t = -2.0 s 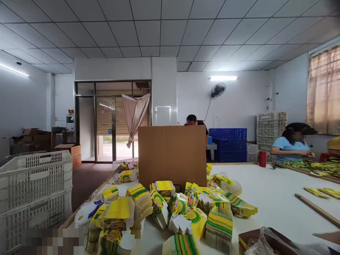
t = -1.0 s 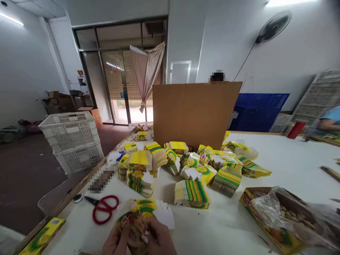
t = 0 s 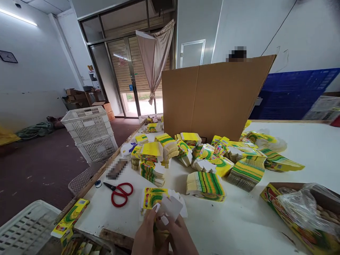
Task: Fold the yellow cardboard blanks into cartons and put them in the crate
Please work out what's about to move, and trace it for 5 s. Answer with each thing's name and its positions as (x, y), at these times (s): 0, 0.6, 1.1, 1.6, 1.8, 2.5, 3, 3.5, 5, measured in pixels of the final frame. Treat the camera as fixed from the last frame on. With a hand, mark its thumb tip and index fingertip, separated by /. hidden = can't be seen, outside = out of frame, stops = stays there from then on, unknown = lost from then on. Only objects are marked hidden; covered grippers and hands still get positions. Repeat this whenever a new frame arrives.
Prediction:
yellow cardboard carton: (161, 225) (157, 218) (155, 222) hidden hidden hidden hidden hidden hidden
yellow cardboard carton: (158, 197) (158, 197) (158, 197) (158, 197) (157, 198) (139, 220) (139, 211) (151, 219) (149, 224)
left hand: (160, 235)/(156, 208) (153, 229)/(151, 206) (152, 238)/(152, 213) (99, 243)/(91, 229) (133, 236)/(131, 223) (129, 212)/(144, 208) (128, 213)/(141, 207) (144, 221)/(136, 193) (152, 243)/(148, 216)

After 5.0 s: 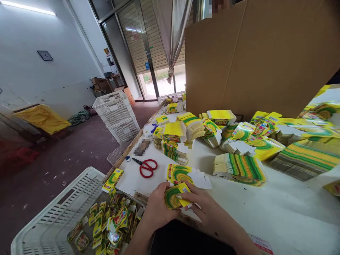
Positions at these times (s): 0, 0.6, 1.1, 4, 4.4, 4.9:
yellow cardboard carton: (177, 196) (177, 189) hidden hidden hidden hidden
yellow cardboard carton: (183, 174) (183, 174) (182, 174) (181, 200) (178, 193) (175, 196)
left hand: (178, 209)/(174, 188) (177, 200)/(171, 181) (137, 197)/(130, 189) (179, 206)/(183, 187) (178, 202)/(175, 181) (177, 210)/(176, 190)
right hand: (193, 205)/(177, 196) (185, 191)/(185, 175) (195, 187)/(188, 175) (183, 190)/(176, 179) (186, 195)/(178, 180) (189, 201)/(178, 197)

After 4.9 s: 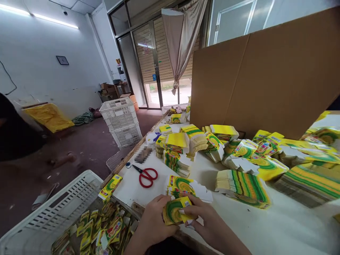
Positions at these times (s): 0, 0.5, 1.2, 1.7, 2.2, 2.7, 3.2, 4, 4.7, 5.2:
yellow cardboard carton: (184, 187) (184, 187) (164, 200) (173, 197) (184, 216) (189, 228) (180, 213) hidden hidden hidden
yellow cardboard carton: hidden hidden (185, 186) (185, 186) (185, 186) (185, 186) (185, 186) (183, 186) (166, 203) (175, 215)
right hand: (190, 219)/(179, 214) (200, 198)/(195, 187) (174, 220)/(178, 199) (182, 203)/(179, 199) (192, 211)/(195, 190) (189, 215)/(185, 194) (193, 224)/(177, 204) (193, 197)/(189, 186) (175, 218)/(176, 210) (189, 217)/(179, 217)

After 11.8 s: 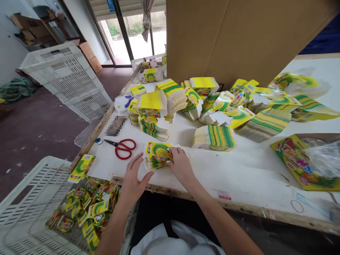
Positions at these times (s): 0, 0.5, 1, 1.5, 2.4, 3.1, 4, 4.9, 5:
yellow cardboard carton: (161, 151) (135, 175) (154, 171) (160, 175) (156, 177) (104, 183) hidden hidden hidden
yellow cardboard carton: hidden (166, 152) (166, 152) (166, 152) (166, 152) (163, 151) (142, 182) (167, 191) (168, 193)
left hand: (150, 171)/(144, 158) (120, 171)/(141, 167) (142, 172)/(140, 166) (167, 186)/(158, 166) (157, 186)/(153, 168) (117, 185)/(104, 175) (125, 176)/(142, 168) (168, 193)/(160, 169) (169, 193)/(163, 172)
right hand: (172, 161)/(167, 152) (149, 201)/(150, 178) (170, 174)/(161, 173) (168, 172)/(171, 151) (170, 183)/(153, 171) (174, 162)/(172, 152) (153, 193)/(151, 176) (166, 177)/(165, 161) (163, 178)/(160, 165)

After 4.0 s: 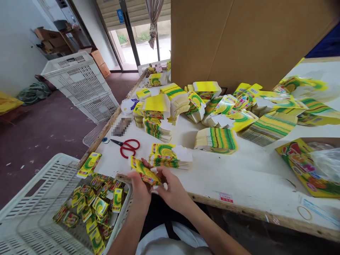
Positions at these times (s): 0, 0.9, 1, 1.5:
yellow cardboard carton: (145, 172) (167, 184) (168, 185) (163, 172)
left hand: (130, 169)/(145, 164) (169, 189)/(162, 166) (170, 190)/(164, 170) (161, 182)/(157, 165)
right hand: (154, 188)/(153, 172) (167, 174)/(167, 159) (165, 174)/(162, 163) (171, 177)/(163, 159)

